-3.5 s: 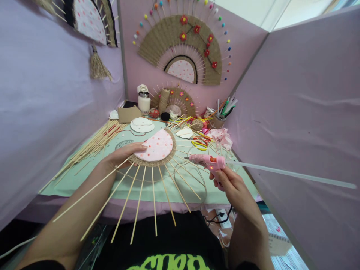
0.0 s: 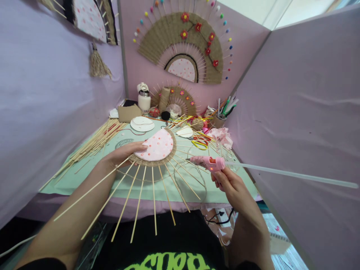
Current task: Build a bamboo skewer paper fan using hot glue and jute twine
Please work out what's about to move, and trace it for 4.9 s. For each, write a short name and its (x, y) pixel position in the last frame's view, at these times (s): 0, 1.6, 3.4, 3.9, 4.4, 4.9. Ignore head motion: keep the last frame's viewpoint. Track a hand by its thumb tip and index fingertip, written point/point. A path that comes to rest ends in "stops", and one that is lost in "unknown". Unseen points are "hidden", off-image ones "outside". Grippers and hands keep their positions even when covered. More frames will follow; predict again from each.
bamboo skewer fan with pink dotted center: (156, 147) (157, 148) (155, 143) (155, 139) (166, 142) (173, 149)
pink hot glue gun: (211, 164) (238, 171) (238, 171) (230, 165) (250, 151) (233, 141)
jute twine strand: (190, 175) (189, 168) (187, 176) stops
left hand: (150, 149)/(155, 148) (147, 149)/(154, 147) (145, 146)/(152, 145) (148, 143)/(151, 144) (160, 146)/(170, 147) (168, 160)/(179, 156)
right hand: (216, 171)/(214, 180) (193, 161)/(193, 163) (219, 154)/(212, 152) (231, 169)/(232, 168) (251, 157)/(239, 153) (229, 152)/(212, 148)

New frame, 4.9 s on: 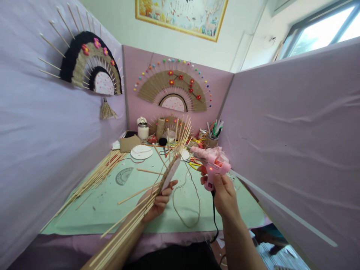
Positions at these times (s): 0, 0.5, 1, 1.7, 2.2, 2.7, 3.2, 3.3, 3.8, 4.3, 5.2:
bamboo skewer fan with pink dotted center: (170, 174) (168, 175) (170, 179) (171, 181) (171, 180) (171, 181) (171, 182) (171, 182) (172, 181) (172, 181) (167, 175)
pink hot glue gun: (213, 163) (203, 166) (202, 162) (202, 165) (203, 165) (203, 165) (203, 166) (203, 166) (202, 166) (203, 167) (214, 167)
jute twine strand: (186, 198) (181, 199) (174, 206) (170, 204) stops
left hand: (166, 186)/(176, 180) (166, 187)/(174, 181) (168, 185)/(175, 190) (168, 186)/(173, 189) (169, 186)/(174, 189) (169, 186)/(174, 190) (169, 187)/(174, 190) (169, 187)/(174, 191) (169, 187)/(174, 192) (169, 187)/(175, 191) (164, 181)/(170, 186)
right hand: (215, 172)/(202, 170) (206, 171)/(194, 170) (206, 169)/(196, 169) (207, 173)/(199, 172) (207, 174)/(199, 174) (207, 174)/(200, 174) (206, 174)/(200, 177) (206, 174)/(200, 178) (206, 174)/(201, 178) (206, 175)/(201, 179) (216, 176)/(207, 173)

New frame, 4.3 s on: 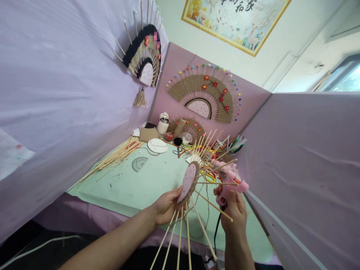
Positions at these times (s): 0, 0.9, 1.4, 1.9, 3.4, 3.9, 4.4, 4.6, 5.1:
bamboo skewer fan with pink dotted center: (188, 183) (184, 176) (171, 166) (172, 173) stops
pink hot glue gun: (229, 179) (239, 184) (278, 204) (259, 200) hidden hidden (218, 194) stops
jute twine strand: (200, 208) (207, 207) (221, 206) (225, 202) stops
left hand: (183, 188)/(188, 193) (179, 180)/(185, 187) (168, 167)/(167, 169) (169, 170)/(164, 176) (248, 217)/(249, 226) (254, 224)/(255, 222) (238, 236)/(244, 226) (239, 241)/(237, 219) (234, 243)/(227, 208)
right hand: (230, 189)/(221, 190) (239, 193)/(227, 187) (282, 211)/(266, 202) (261, 205)/(248, 197) unknown

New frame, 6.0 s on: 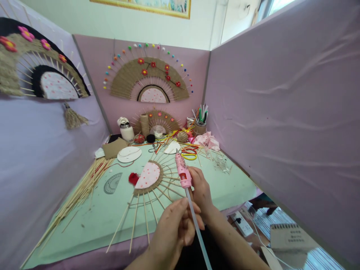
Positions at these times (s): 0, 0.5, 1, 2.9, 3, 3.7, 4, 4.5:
bamboo skewer fan with pink dotted center: (149, 175) (149, 175) (149, 175) (160, 169) (161, 169) (151, 164) (142, 164) (143, 174)
pink hot glue gun: (183, 173) (185, 167) (194, 164) (218, 164) (219, 164) (228, 164) (216, 160) (200, 160)
jute twine strand: (166, 191) (166, 191) (166, 191) (166, 191) (166, 191) (176, 191) (164, 195) (145, 202)
left hand: (188, 198)/(198, 211) (185, 189)/(191, 197) (151, 189)/(158, 184) (150, 178)/(155, 173) (151, 178)/(157, 172) (146, 174)/(150, 163) (137, 174)/(139, 162) (139, 189)/(139, 175)
right hand: (188, 181)/(186, 167) (188, 178)/(187, 165) (192, 174)/(192, 168) (213, 166)/(210, 164) (214, 166)/(211, 164) (222, 165)/(217, 163) (212, 162)/(206, 162) (196, 163)/(193, 162)

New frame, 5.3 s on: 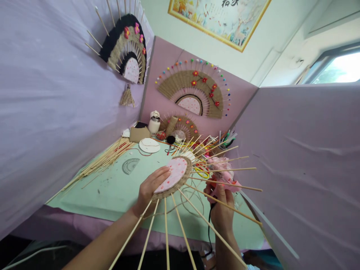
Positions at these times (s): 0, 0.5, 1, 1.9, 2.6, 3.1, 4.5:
bamboo skewer fan with pink dotted center: (174, 174) (175, 174) (174, 174) (174, 174) (175, 176) (169, 171) (165, 172)
pink hot glue gun: (223, 180) (223, 181) (224, 181) (224, 181) (224, 182) (230, 182) (239, 197)
jute twine strand: (193, 201) (193, 201) (193, 201) (193, 201) (193, 201) (193, 199) (201, 197)
left hand: (165, 188)/(170, 174) (164, 187)/(170, 174) (166, 188)/(171, 174) (165, 187)/(171, 174) (166, 188)/(171, 175) (161, 184)/(167, 171) (157, 179)/(162, 181)
right hand: (219, 182)/(212, 178) (219, 183)/(212, 178) (218, 182)/(212, 178) (219, 183)/(211, 180) (219, 183)/(212, 180) (229, 190)/(231, 193) (181, 184)/(180, 169)

